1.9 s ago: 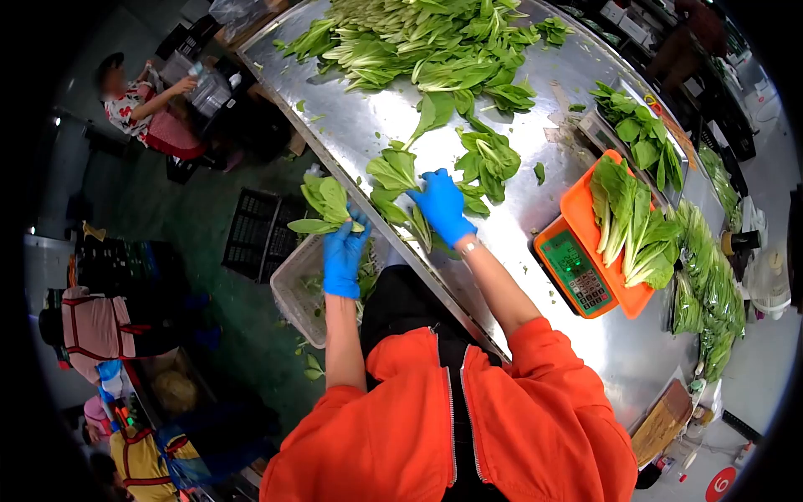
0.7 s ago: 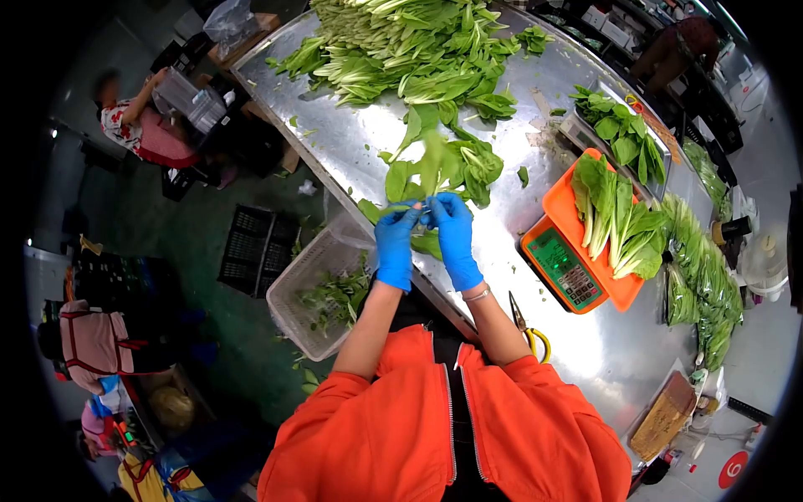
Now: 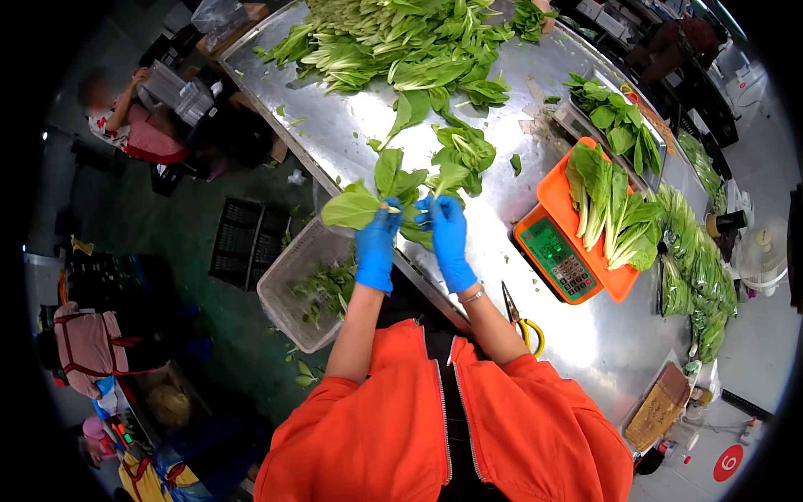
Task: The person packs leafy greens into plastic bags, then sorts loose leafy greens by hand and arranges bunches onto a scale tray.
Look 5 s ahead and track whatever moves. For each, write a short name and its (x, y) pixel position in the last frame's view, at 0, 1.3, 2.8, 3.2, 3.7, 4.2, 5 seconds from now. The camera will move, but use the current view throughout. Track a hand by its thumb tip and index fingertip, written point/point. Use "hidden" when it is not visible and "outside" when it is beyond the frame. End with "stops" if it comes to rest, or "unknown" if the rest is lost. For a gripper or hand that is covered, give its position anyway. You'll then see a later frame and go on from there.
small bunch of leafy greens: (355, 207) (373, 200) (338, 203) (366, 172) (344, 165) (366, 164) (198, 225)
left hand: (383, 206)/(389, 202) (405, 214)/(400, 211) (369, 203)/(371, 194) (386, 183)/(380, 183) (371, 173)/(368, 172) (378, 171)/(382, 165) (209, 232)/(212, 226)
right hand: (426, 206)/(426, 209) (419, 209)/(424, 204) (425, 203)/(424, 200) (406, 187)/(412, 183) (446, 143)/(453, 134) (444, 148)/(444, 133) (430, 195)/(434, 186)

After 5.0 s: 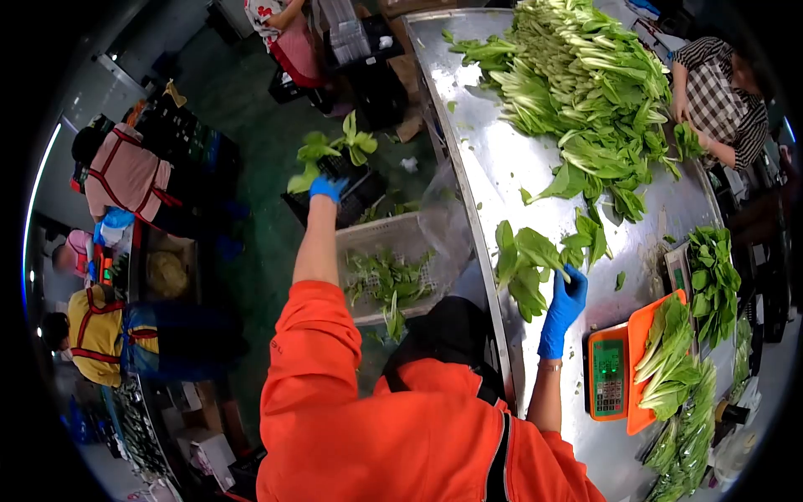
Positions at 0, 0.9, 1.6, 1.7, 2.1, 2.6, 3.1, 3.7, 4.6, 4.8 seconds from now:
bunch of bok choy: (540, 251) (517, 235) (537, 245) (538, 244) (537, 247) (485, 219) (462, 235) (513, 231) (511, 226) (496, 219)
left hand: (326, 169)/(330, 165) (527, 254)/(528, 255) (539, 276)/(542, 268) (541, 277)/(543, 268) (545, 274)/(547, 264) (506, 240)/(508, 228) (483, 239)/(488, 229) (539, 253)/(541, 246) (535, 252)/(538, 249) (518, 242)/(522, 241)
right hand: (560, 274)/(567, 269) (536, 279)/(547, 270) (555, 283)/(573, 267) (559, 284)/(572, 268) (562, 284)/(567, 272) (554, 276)/(548, 277) (595, 248)/(608, 242) (580, 263)/(581, 250) (550, 268)/(546, 265) (574, 282)/(569, 280)

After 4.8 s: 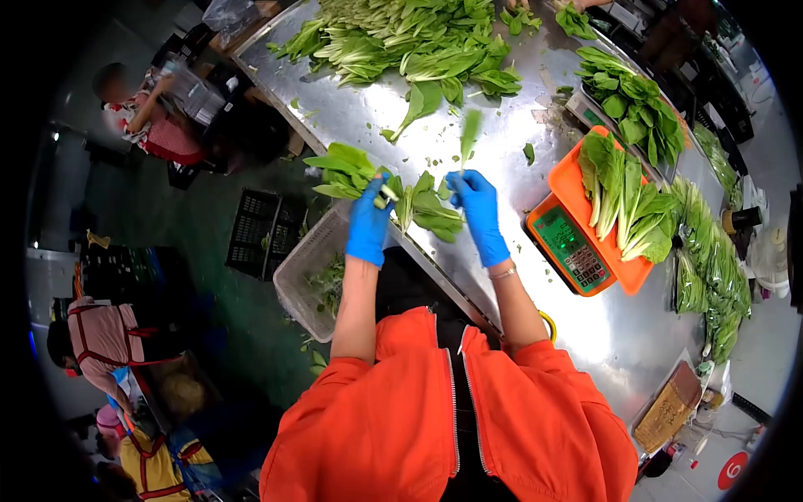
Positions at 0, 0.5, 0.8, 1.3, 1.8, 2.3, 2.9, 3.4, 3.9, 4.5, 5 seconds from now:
bunch of bok choy: (348, 173) (373, 182) (320, 190) (286, 234) (307, 147) (340, 142) (329, 153) (376, 184) (404, 176) (403, 177) (400, 170)
large green leaf with a long stem: (423, 102) (423, 102) (423, 102) (418, 104) (416, 182) (414, 235) stops
small heap of loose green leaves: (427, 208) (426, 197) (396, 226) hidden hidden hidden hidden hidden hidden hidden hidden
small bok choy sprig: hidden hidden hidden hidden hidden (432, 60) (451, 127) (456, 129) (429, 166) (428, 162) (415, 158)
left hand: (379, 180)/(385, 176) (396, 192)/(401, 190) (338, 205)/(340, 195) (306, 236)/(312, 233) (335, 148)/(341, 147) (361, 145)/(366, 146) (357, 155)/(360, 148) (401, 185)/(409, 182) (438, 188)/(444, 186) (427, 192)/(435, 187) (418, 190)/(429, 180)
right hand: (454, 181)/(451, 182) (440, 206)/(453, 193) (363, 219)/(364, 212) (412, 94)/(452, 76) (403, 154)/(400, 143) (442, 73)/(444, 69) (457, 154)/(470, 150) (455, 153)/(472, 145) (449, 190)/(452, 180) (447, 188)/(450, 174) (436, 197)/(440, 181)

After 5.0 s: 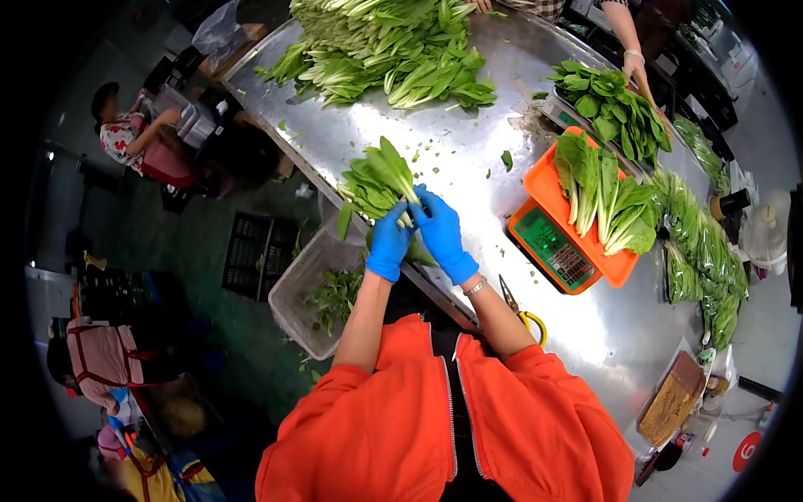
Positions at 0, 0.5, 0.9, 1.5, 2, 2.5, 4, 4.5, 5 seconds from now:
bunch of bok choy: (380, 183) (261, 232) (286, 240) (298, 218) (298, 214) (310, 208) (324, 122) (395, 81) (357, 194)
handful of long bok choy stalks: hidden (425, 82) (425, 82) (425, 82) (425, 82) (425, 82) (425, 82) (438, 74) (435, 149)
left hand: (398, 201)/(409, 191) (277, 234)/(282, 223) (306, 241)/(310, 235) (329, 217)/(329, 209) (331, 218)/(334, 210) (342, 219)/(348, 208) (350, 128)/(354, 122) (408, 96)/(406, 96) (375, 198)/(383, 195)
right hand: (415, 206)/(418, 191) (350, 177)/(350, 168) (348, 173)/(346, 170) (364, 237)/(358, 229) (348, 217)/(347, 209) (355, 218)/(355, 216) (414, 134)/(413, 142) (414, 95)/(419, 102) (475, 174)/(475, 178)

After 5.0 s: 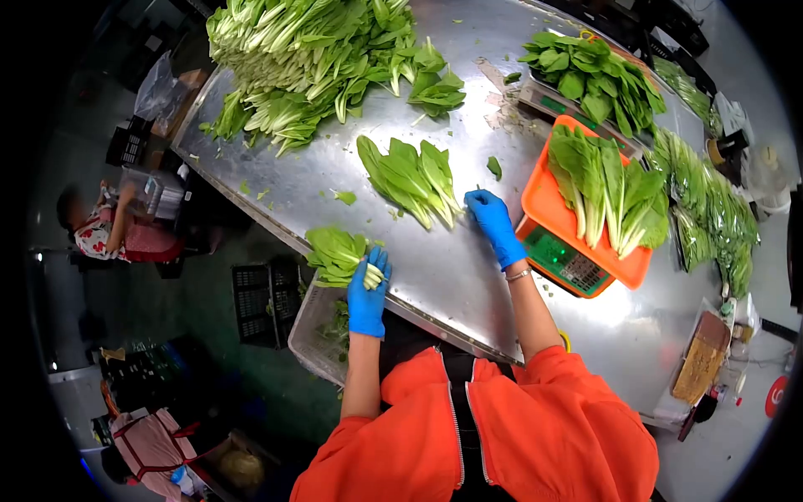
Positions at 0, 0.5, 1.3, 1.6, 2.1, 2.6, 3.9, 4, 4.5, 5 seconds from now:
bunch of bok choy: (343, 257) (341, 263) (298, 286) (270, 305) (305, 284) (293, 291) (309, 280) (312, 282) (298, 288) (302, 279)
handful of long bok choy stalks: (412, 179) (408, 186) (399, 209) (399, 209) (399, 209) (407, 193) (387, 209) stops
left hand: (363, 258)/(370, 249) (367, 273)/(375, 260) (330, 277)/(330, 277) (301, 298)/(301, 296) (336, 294)/(344, 282) (312, 291)/(322, 283) (342, 287)/(345, 281) (345, 287)/(349, 280) (327, 289)/(334, 279) (334, 288)/(342, 276)
right hand: (463, 198)/(464, 199) (455, 207)/(449, 203) (375, 286)/(370, 273) (340, 310)/(339, 296) (352, 300)/(358, 307) (436, 224)/(449, 215) (363, 298)/(361, 284) (365, 297)/(362, 283) (366, 320)/(359, 297) (361, 302)/(367, 291)

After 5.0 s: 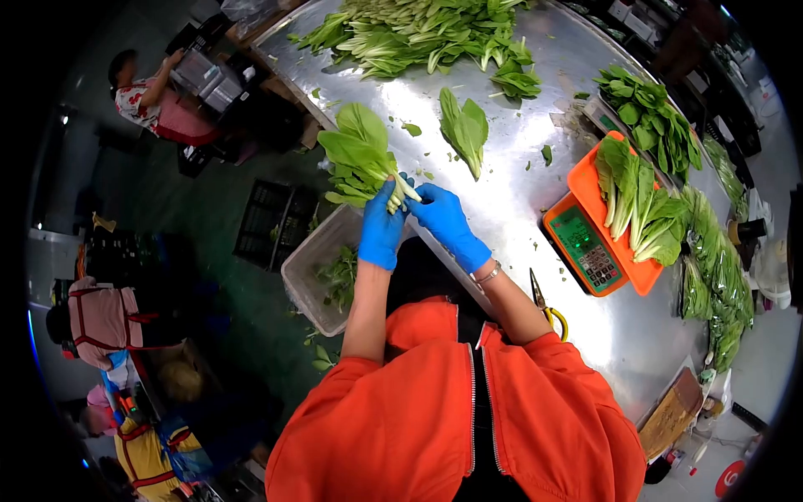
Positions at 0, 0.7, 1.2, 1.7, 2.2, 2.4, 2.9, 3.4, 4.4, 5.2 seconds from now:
bunch of bok choy: (363, 161) (377, 162) (382, 162) (369, 158) (381, 151) (392, 144) (388, 146) (389, 150) (427, 138) (432, 122)
scissors with yellow and orange handles: (543, 307) (543, 307) (543, 307) (543, 307) (543, 307) (543, 307) (543, 307) (543, 307) (545, 310) (538, 252)
handful of long bok choy stalks: (464, 131) (466, 126) (435, 126) (385, 143) (404, 132) (416, 125) (420, 126) hidden hidden hidden
left hand: (389, 179)/(399, 174) (397, 182)/(404, 177) (421, 180)/(424, 181) (403, 183)/(404, 183) (395, 188)/(399, 181) (405, 189)/(407, 181) (407, 189)/(404, 177) (412, 185)/(414, 182) (428, 158)/(448, 150) (442, 126)/(463, 112)
right hand: (408, 201)/(414, 198) (475, 165)/(484, 162) (448, 182)/(458, 180) (420, 196)/(431, 198) (425, 185)/(431, 190) (424, 183)/(423, 181) (428, 185)/(430, 187) (426, 188)/(433, 184) (552, 329)/(561, 308) (520, 260)/(530, 242)

